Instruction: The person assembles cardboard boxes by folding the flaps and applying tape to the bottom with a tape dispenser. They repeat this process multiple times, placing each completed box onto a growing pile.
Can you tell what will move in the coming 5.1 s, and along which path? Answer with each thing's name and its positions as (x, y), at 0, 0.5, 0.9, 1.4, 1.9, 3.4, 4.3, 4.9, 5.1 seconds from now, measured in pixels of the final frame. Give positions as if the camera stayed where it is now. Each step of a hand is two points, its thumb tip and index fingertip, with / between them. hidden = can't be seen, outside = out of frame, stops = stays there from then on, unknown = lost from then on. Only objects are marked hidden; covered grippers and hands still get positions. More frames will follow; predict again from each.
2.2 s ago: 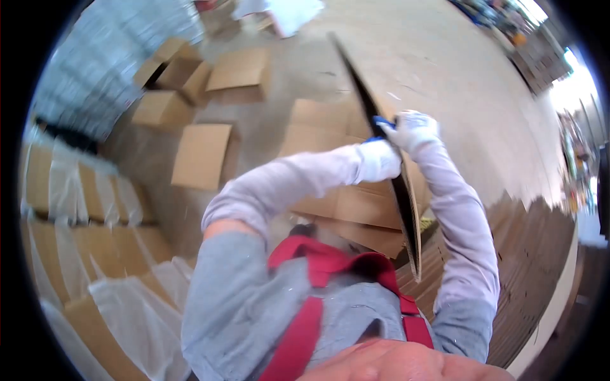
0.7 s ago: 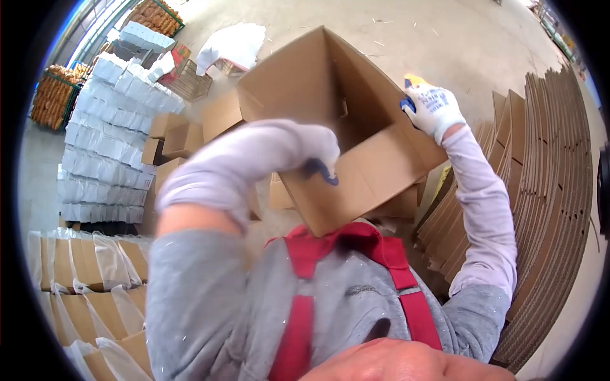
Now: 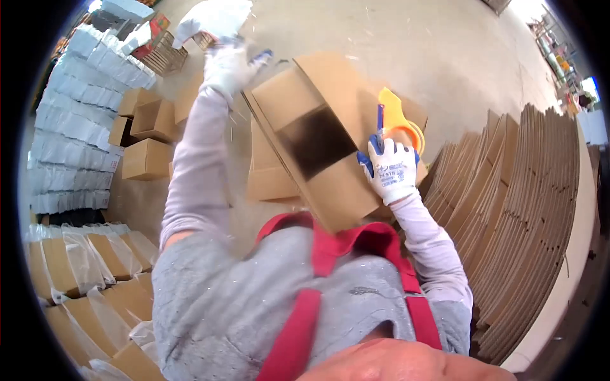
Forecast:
blue and orange tape dispenser: (396, 126) (350, 81) (344, 116) (340, 115) (333, 102) (301, 166) (505, 180) (403, 78) (360, 73)
brown cardboard box: (319, 143) (350, 158) (353, 145) (353, 140) (343, 148) (165, 131) (187, 131) stops
brown cardboard box: hidden hidden hidden hidden hidden (319, 115) (350, 124) (331, 147) (317, 135)
left hand: (267, 57)/(252, 44) (330, 68)/(318, 49) (324, 76)/(317, 106) (323, 96)/(329, 100) (289, 68)/(283, 68) (223, 42)/(217, 32) (316, 92)/(323, 78) (291, 96)/(301, 90) (328, 109)/(350, 96)
right hand: (367, 156)/(375, 142) (370, 122)/(364, 103) (361, 146)/(355, 136) (360, 144)/(353, 128) (347, 114)/(342, 106) (306, 173)/(300, 169) (504, 215)/(510, 198) (411, 81)/(404, 76) (366, 65)/(363, 65)

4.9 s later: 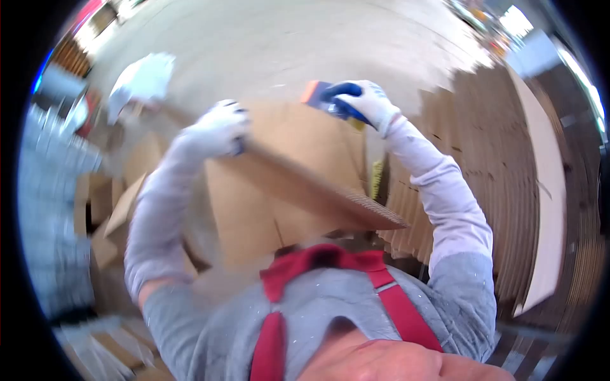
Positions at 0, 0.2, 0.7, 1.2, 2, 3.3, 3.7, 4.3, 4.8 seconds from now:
blue and orange tape dispenser: (329, 99) (290, 106) (305, 96) (379, 126) (376, 128) (288, 118) (282, 147) (275, 140) (269, 142)
brown cardboard box: (286, 181) (273, 175) (293, 169) (318, 170) (301, 170) (286, 180) (280, 165) (272, 161) (284, 174)
left hand: (237, 147)/(244, 138) (273, 149)/(288, 131) (313, 211)/(317, 182) (228, 196)/(241, 175) (297, 228)/(278, 227) (262, 104)/(249, 88) (258, 116)/(262, 142) (238, 99)/(232, 97) (263, 99)/(250, 107)
right hand: (336, 99)/(329, 96) (293, 98)/(290, 98) (260, 130)/(279, 120) (371, 146)/(374, 138) (368, 150)/(371, 144) (313, 153)/(307, 140) (304, 175)/(298, 164) (295, 158)/(288, 148) (289, 159)/(282, 152)

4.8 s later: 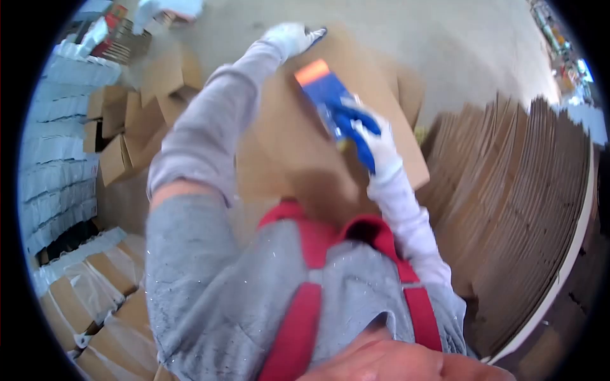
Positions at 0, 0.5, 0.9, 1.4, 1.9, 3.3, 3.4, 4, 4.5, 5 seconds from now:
blue and orange tape dispenser: (326, 97) (380, 219) (381, 217) (235, 177) (356, 186) (379, 218) (383, 217) (385, 220) (407, 235) (443, 236)
brown cardboard box: (329, 129) (342, 142) (349, 140) (148, 134) (116, 133) stops
brown cardboard box: hidden hidden hidden hidden hidden (355, 135) (355, 135) (337, 150) (343, 147) (358, 149)
left hand: (321, 33)/(302, 38) (392, 172)/(412, 143) (338, 59)/(335, 35) (94, 96)/(80, 87) (339, 68)/(355, 41) (344, 68)/(339, 53) (348, 62)/(344, 45) (334, 84)/(328, 79) (333, 105)/(338, 79) (332, 99)/(334, 75)
right hand: (348, 128)/(339, 114) (389, 242)/(385, 231) (389, 227)/(383, 218) (249, 187)/(239, 184) (359, 192)/(356, 186) (380, 232)/(381, 228) (381, 233)/(383, 227) (383, 238)/(386, 231) (404, 254)/(408, 246) (435, 254)/(442, 247)

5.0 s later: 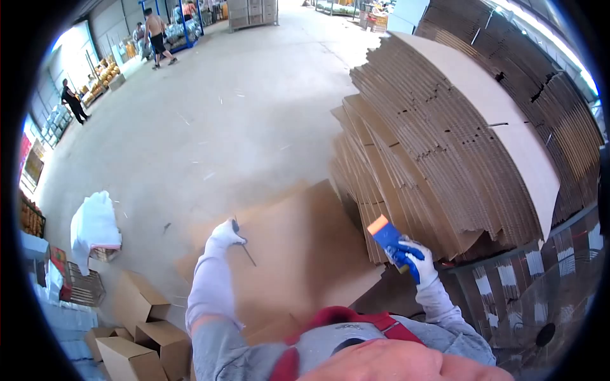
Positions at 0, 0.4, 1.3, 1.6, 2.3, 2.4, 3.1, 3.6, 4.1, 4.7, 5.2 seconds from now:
blue and orange tape dispenser: (390, 240) (403, 162) (235, 211) (255, 207) (302, 198) (305, 200) (297, 237) (225, 255) (241, 271) (223, 272) (249, 283)
brown cardboard box: (291, 257) (284, 263) (285, 281) (268, 276) (255, 282) (248, 283) (247, 293) (261, 281) (258, 274) (247, 277) (273, 278)
left hand: (245, 244)/(234, 227) (250, 266)/(240, 249) (324, 297)/(311, 283) (267, 352)/(255, 337) (294, 323)/(268, 320) (296, 318)/(268, 312) (154, 274)/(143, 267) (192, 233)/(178, 233) (210, 264)/(220, 273) (165, 242)/(163, 248) (195, 233)/(189, 241)
right hand: (400, 255)/(398, 246) (429, 188)/(423, 171) (233, 262)/(233, 252) (280, 201)/(278, 188) (310, 230)/(310, 222) (308, 233)/(310, 223) (308, 271)/(297, 262) (264, 284)/(250, 274) (275, 285)/(264, 279) (246, 279)/(235, 273) (283, 290)/(269, 286)

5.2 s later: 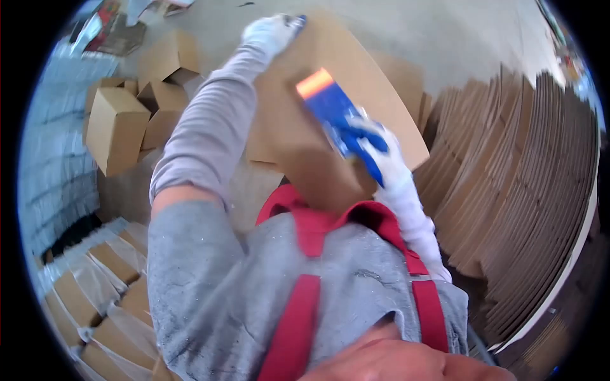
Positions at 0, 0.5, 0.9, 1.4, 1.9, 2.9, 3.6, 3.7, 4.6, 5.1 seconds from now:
blue and orange tape dispenser: (330, 110) (383, 206) (376, 194) (271, 156) (369, 230) (385, 27) (469, 121) (466, 121) (469, 122) (444, 120)
brown cardboard box: (334, 119) (323, 117) (314, 110) (129, 145) (121, 201) stops
brown cardboard box: hidden hidden (398, 86) (398, 86) (338, 94) (369, 137) (428, 197) (450, 215) (356, 126) (324, 123)
left hand: (302, 19)/(284, 24) (383, 190)/(408, 165) (249, 39)/(225, 39) (115, 80)/(109, 69) (336, 73)/(343, 53) (307, 94)/(320, 84) (244, 169)/(252, 139) (309, 209)/(327, 164) (328, 62)/(312, 49) (323, 163)/(339, 144)
right hand: (357, 148)/(348, 131) (393, 216)/(388, 207) (373, 191)/(370, 182) (281, 166)/(273, 163) (369, 233)/(367, 228) (330, 55)/(357, 58) (456, 138)/(455, 130) (449, 140)/(448, 131) (441, 136)/(448, 134) (400, 150)/(415, 134)

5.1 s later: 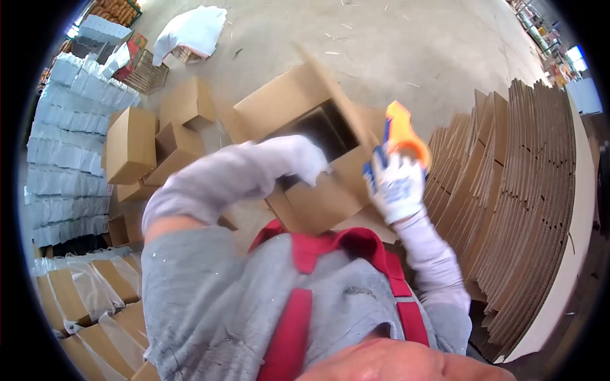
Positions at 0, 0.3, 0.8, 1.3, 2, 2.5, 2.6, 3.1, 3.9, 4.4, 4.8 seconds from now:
blue and orange tape dispenser: (404, 138) (379, 147) (315, 130) (321, 132) (311, 118) (378, 249) (377, 248) (362, 232) (324, 196) (382, 229) (514, 148)
brown cardboard box: (305, 148) (303, 144) (316, 143) (315, 136) (318, 145) (326, 159) (329, 165) (321, 158) (161, 177) (161, 177) hidden
brown cardboard box: hidden hidden hidden hidden hidden (396, 154) (396, 154) (396, 154) (396, 154) (332, 158) (332, 130)
left hand: (309, 186)/(325, 173) (263, 62)/(256, 49) (304, 75)/(293, 68) (305, 106)/(299, 117) (275, 94)/(275, 94) (301, 66)/(288, 67) (312, 71)/(296, 68) (330, 126)/(338, 105) (294, 106)/(291, 94) (331, 118)/(332, 106) (290, 121)/(295, 106)
right hand: (370, 169)/(381, 154) (364, 179)/(358, 166) (331, 157)/(329, 147) (335, 164)/(332, 154) (326, 136)/(320, 126) (391, 284)/(388, 275) (384, 277)/(383, 266) (368, 234)/(363, 228) (327, 200)/(323, 196) (387, 244)/(387, 233) (520, 192)/(521, 175)

